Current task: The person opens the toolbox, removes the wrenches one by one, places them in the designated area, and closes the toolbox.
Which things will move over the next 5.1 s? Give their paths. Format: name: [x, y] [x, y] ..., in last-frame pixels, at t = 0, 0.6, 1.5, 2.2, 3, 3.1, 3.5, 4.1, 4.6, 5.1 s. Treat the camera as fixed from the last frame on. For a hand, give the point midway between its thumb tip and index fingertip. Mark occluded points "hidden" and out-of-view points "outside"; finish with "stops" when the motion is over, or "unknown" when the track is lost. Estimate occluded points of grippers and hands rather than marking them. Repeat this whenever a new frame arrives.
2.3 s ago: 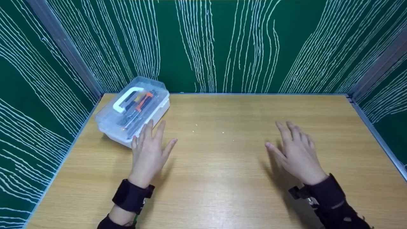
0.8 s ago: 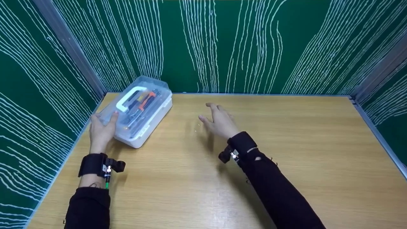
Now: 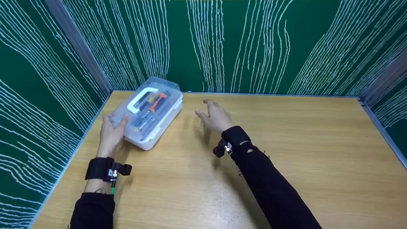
white plastic toolbox with clear lid: [146, 113] [162, 119] [178, 122] [192, 125] [202, 133] [203, 133] [204, 133] [204, 133] [209, 134] [221, 138]
adjustable wrench with orange and black handle: [153, 108] [168, 114] [183, 118] [194, 124] [206, 135] [206, 135] [206, 135] [206, 135] [209, 135] [217, 139]
left hand: [127, 113] [141, 117] [156, 115] [166, 113] [180, 111] [177, 112] [173, 128] [175, 131] [180, 125] [192, 119]
right hand: [208, 104] [208, 97] [217, 100] [233, 116] [249, 139] [251, 132] [251, 113] [249, 113] [257, 120] [269, 137]

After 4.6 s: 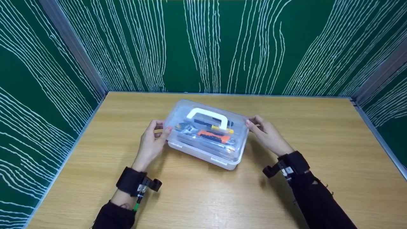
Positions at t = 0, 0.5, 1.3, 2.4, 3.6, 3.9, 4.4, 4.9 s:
white plastic toolbox with clear lid: [207, 134] [218, 138] [231, 145] [235, 147] [236, 148] stops
adjustable wrench with orange and black handle: [207, 135] [214, 138] [223, 144] [225, 144] stops
left hand: [177, 125] [189, 119] [205, 114] [221, 139] [223, 138] [223, 139] [240, 167] [241, 169]
right hand: [253, 120] [266, 137] [276, 161] [276, 161] [272, 171] [274, 164] [266, 140] [265, 141]

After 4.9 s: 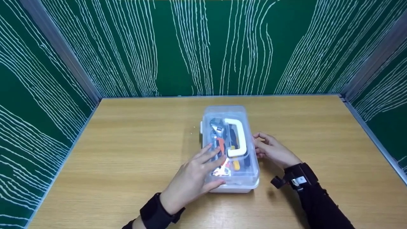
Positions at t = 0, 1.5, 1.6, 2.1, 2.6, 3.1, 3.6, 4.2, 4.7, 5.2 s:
left hand: [234, 168] [234, 168] [234, 168] [234, 168] [233, 168] [234, 168] [233, 166] [218, 146] [219, 151] [220, 152]
right hand: [258, 140] [262, 137] [262, 137] [268, 136] [267, 143] [261, 146] [259, 139] stops

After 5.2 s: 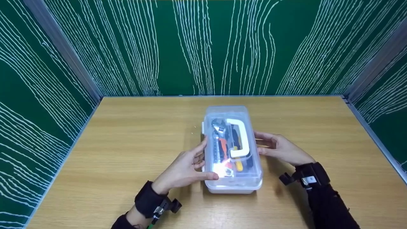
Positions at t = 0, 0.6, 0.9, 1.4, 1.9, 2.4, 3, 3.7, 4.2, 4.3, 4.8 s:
left hand: [221, 153] [222, 153] [221, 152] [232, 157] [267, 170] [265, 165] [262, 164] [254, 162] [250, 161] [249, 161] [239, 158]
right hand: [261, 140] [262, 138] [262, 136] [262, 130] [261, 126] [261, 127] [261, 135] stops

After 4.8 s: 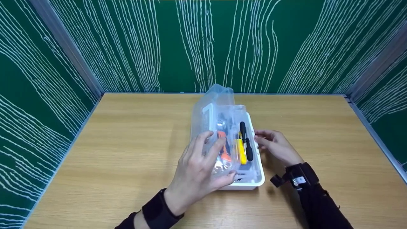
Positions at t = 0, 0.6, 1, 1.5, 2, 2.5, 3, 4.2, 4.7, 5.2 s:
white plastic toolbox with clear lid: [229, 142] [228, 143] [228, 142] [226, 142] [220, 142] [215, 142] [212, 143] [209, 143] [213, 140] [214, 139]
left hand: [240, 156] [230, 156] [221, 154] [211, 153] [198, 153] [187, 153] [178, 155] [170, 162] [175, 159] [178, 158]
right hand: [261, 133] [261, 133] [261, 133] [261, 133] [261, 133] [261, 133] [262, 132] [263, 131] [266, 129] [267, 128]

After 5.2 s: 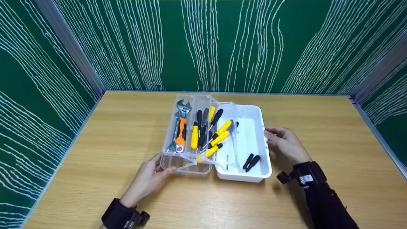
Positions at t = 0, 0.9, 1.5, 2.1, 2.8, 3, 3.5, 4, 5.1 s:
left hand: [179, 158] [174, 155] [167, 145] [184, 123] [195, 112] [196, 110] [195, 109] [197, 109] [192, 111]
right hand: [271, 128] [273, 126] [275, 123] [271, 124] [264, 130] stops

